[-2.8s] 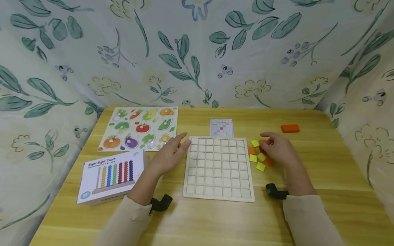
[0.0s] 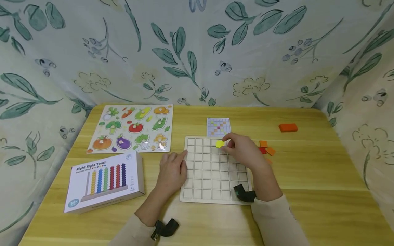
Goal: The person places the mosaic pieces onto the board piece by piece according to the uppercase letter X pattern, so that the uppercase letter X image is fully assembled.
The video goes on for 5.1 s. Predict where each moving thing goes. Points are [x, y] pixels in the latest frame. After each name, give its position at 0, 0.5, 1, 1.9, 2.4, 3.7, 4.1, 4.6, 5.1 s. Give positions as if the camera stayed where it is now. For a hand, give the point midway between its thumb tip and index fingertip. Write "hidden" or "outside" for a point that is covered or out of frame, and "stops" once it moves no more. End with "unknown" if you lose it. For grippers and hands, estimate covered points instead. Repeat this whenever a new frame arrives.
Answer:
yellow square tile: [220, 143] [201, 149] stops
right hand: [226, 147] [206, 150] [203, 150] [227, 139] [258, 139] [270, 144] [269, 145] [268, 146] [262, 143]

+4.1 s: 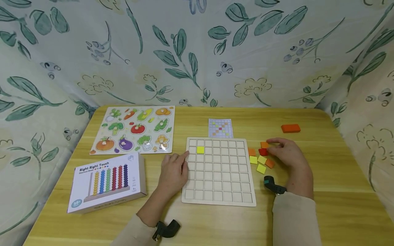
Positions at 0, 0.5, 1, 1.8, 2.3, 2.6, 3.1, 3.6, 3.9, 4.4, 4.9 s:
orange square tile: [264, 145] [264, 145] [258, 142] [233, 151] stops
right hand: [271, 146] [271, 147] [264, 144] [239, 152] [239, 153] [240, 152] [257, 146] [259, 158] stops

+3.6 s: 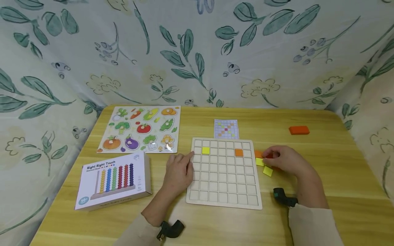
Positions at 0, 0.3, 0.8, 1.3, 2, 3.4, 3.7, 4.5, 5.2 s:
yellow square tile: [259, 162] [260, 162] [259, 157] [258, 159] [251, 154] [214, 159] stops
right hand: [266, 160] [266, 163] [265, 160] [265, 161] [258, 157] [219, 161] [219, 162] [222, 161] [262, 148]

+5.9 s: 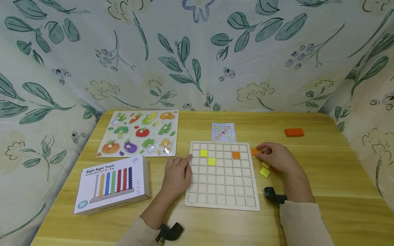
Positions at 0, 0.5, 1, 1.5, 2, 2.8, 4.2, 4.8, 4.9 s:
orange square tile: [254, 152] [256, 150] [237, 157] [228, 163] stops
right hand: [260, 153] [262, 151] [244, 158] [234, 165] [234, 164] [240, 160] [272, 156] [270, 156] [268, 156]

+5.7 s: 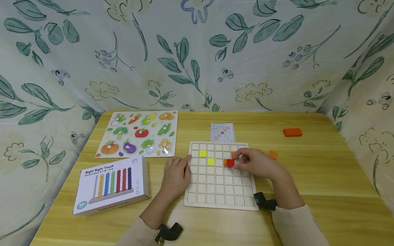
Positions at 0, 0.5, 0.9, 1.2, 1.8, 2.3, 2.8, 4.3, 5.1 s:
red square tile: [230, 163] [220, 171] stops
orange square tile: [273, 155] [273, 155] [273, 155] [273, 155] [273, 155] [273, 155] [273, 154] [255, 152] [228, 162]
right hand: [238, 165] [227, 173] [226, 173] [226, 173] [234, 166] [259, 154] [276, 154] [261, 154] [235, 165]

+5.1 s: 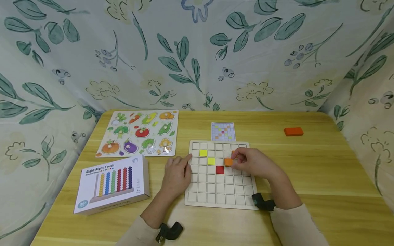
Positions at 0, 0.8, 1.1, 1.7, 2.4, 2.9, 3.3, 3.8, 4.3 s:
orange square tile: [228, 162] [212, 178] stops
yellow square tile: [266, 163] [266, 163] [266, 163] [266, 163] [266, 163] [265, 162] [263, 156] [262, 155] [251, 156]
right hand: [236, 164] [218, 181] [218, 181] [222, 174] [261, 154] [270, 161] [268, 156] [268, 157] [257, 159]

